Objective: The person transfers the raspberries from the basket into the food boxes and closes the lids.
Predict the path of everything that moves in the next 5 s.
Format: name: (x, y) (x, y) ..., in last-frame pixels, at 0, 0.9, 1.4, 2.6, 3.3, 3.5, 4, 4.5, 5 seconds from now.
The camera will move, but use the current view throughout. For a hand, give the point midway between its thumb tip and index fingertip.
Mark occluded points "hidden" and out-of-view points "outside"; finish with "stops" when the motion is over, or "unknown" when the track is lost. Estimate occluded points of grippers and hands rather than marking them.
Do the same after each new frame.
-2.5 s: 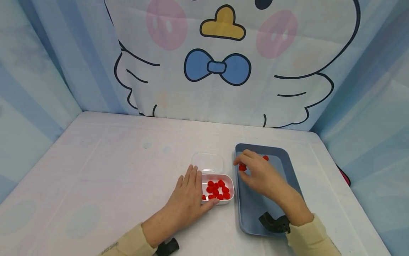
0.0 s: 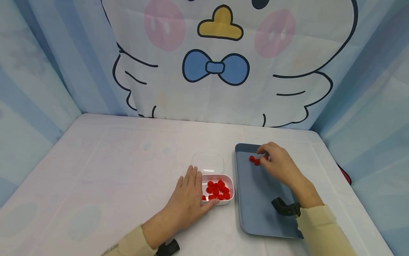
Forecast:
red raspberry: hidden (265, 158) (265, 159) (267, 158) (259, 157) (255, 158) (244, 162) (233, 168) (222, 173)
right hand: (260, 155) (264, 158) (265, 160) (265, 159) (255, 159) (252, 160) (241, 164) (228, 171) (219, 176)

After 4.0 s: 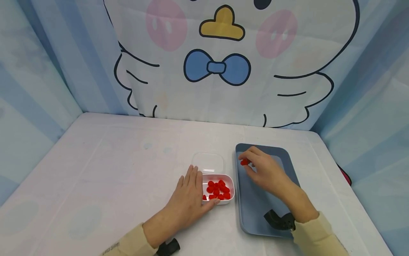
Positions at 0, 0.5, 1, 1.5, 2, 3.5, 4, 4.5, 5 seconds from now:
red raspberry: (245, 162) (233, 168) (223, 173) (214, 176) (205, 185) stops
right hand: (242, 164) (229, 171) (220, 176) (211, 178) (213, 177) (249, 160) (257, 159) (259, 159) (260, 161)

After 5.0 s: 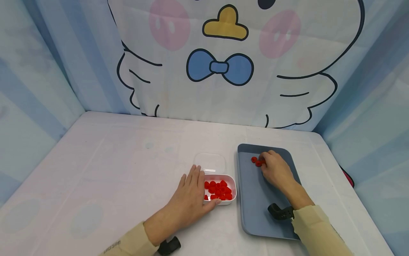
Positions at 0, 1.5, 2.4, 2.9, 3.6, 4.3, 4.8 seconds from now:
red raspberry: (263, 161) (260, 160) (243, 166) (229, 173) (216, 182) hidden hidden
right hand: (262, 161) (259, 161) (241, 168) (227, 177) (212, 184) (227, 175) (238, 166)

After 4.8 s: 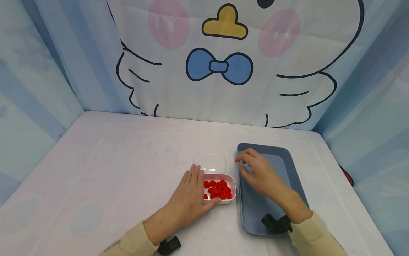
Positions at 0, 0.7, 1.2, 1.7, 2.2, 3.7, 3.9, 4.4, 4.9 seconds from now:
right hand: (238, 165) (252, 159) (256, 159) (257, 160) (257, 161) (260, 161) (258, 161) (253, 161) (247, 164)

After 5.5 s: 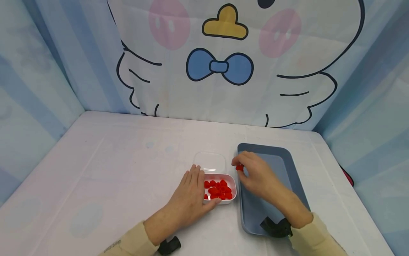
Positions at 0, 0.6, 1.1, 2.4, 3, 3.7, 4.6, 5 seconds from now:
red raspberry: (240, 167) (229, 175) (229, 184) stops
right hand: (235, 170) (224, 178) (224, 181) (247, 161) (253, 160) stops

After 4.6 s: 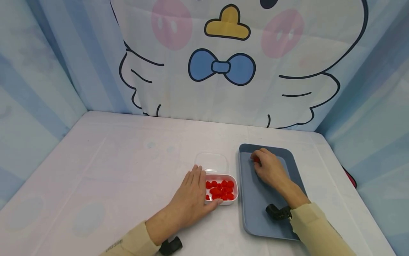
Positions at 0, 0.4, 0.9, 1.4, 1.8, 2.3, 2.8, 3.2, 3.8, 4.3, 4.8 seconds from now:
red raspberry: (256, 160) (255, 159) (253, 159) (249, 161) (242, 163) (233, 170) (225, 176) (223, 181) stops
right hand: (254, 161) (252, 161) (249, 160) (244, 162) (237, 166) (227, 174) (221, 178) (223, 175) (230, 165) (231, 156) (226, 153)

